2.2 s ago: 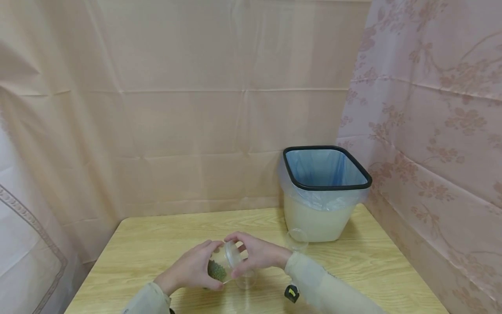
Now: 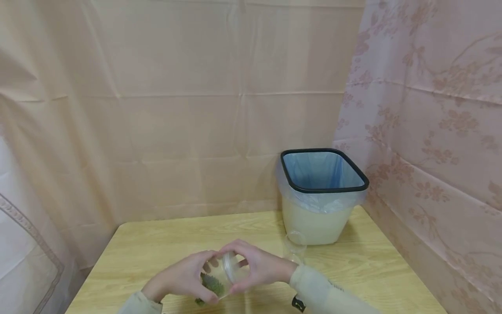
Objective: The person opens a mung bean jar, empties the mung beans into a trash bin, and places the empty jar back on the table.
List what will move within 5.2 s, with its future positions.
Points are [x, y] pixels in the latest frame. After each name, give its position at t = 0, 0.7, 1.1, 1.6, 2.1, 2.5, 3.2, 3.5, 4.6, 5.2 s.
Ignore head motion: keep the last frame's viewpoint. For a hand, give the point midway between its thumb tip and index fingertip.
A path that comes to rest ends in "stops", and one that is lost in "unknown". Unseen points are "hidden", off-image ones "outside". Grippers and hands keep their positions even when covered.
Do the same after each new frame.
clear jar of mung beans: [217, 277] [217, 274] [216, 275] [216, 275] [215, 273] [213, 271] [211, 268] [210, 266] stops
clear round jar lid: [231, 266] [231, 264] [230, 265] [230, 264] [230, 263] [227, 260] [226, 259] [227, 257] [228, 255] [232, 250]
left hand: [221, 274] [222, 273] [221, 272] [220, 272] [220, 271] [218, 268] [214, 266] [212, 265] stops
right hand: [225, 270] [224, 263] [224, 266] [225, 266] [226, 263] [225, 260] [224, 258] [224, 259] [224, 257] [228, 248]

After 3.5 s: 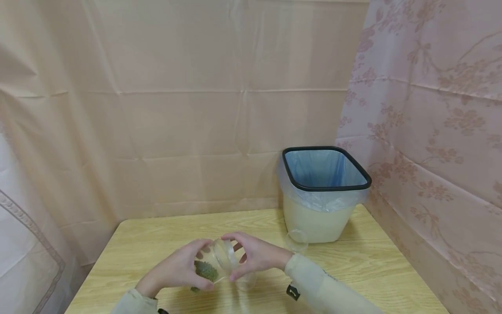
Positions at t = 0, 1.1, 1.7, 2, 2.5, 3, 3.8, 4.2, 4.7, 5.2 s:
clear round jar lid: [228, 256] [229, 253] [233, 248] [235, 245] [236, 247] [238, 249] stops
left hand: [213, 263] [213, 262] [211, 262] [210, 262] [210, 262] [211, 262] [211, 264] [212, 265] [213, 271] [214, 273]
right hand: [226, 257] [225, 255] [229, 246] [232, 242] [236, 245] [237, 247] [241, 251] stops

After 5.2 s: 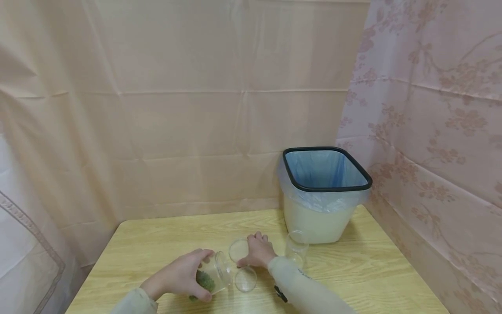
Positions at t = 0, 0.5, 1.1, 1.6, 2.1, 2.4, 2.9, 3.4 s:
clear jar of mung beans: [211, 275] [212, 275] [214, 273] [215, 270] [214, 261] [216, 251] [225, 233] [233, 214]
left hand: [215, 274] [215, 274] [216, 272] [217, 269] [218, 259] [221, 249] [229, 230] [237, 210]
right hand: [244, 252] [243, 254] [243, 254] [243, 252] [245, 243] [245, 239] [250, 213] [265, 186]

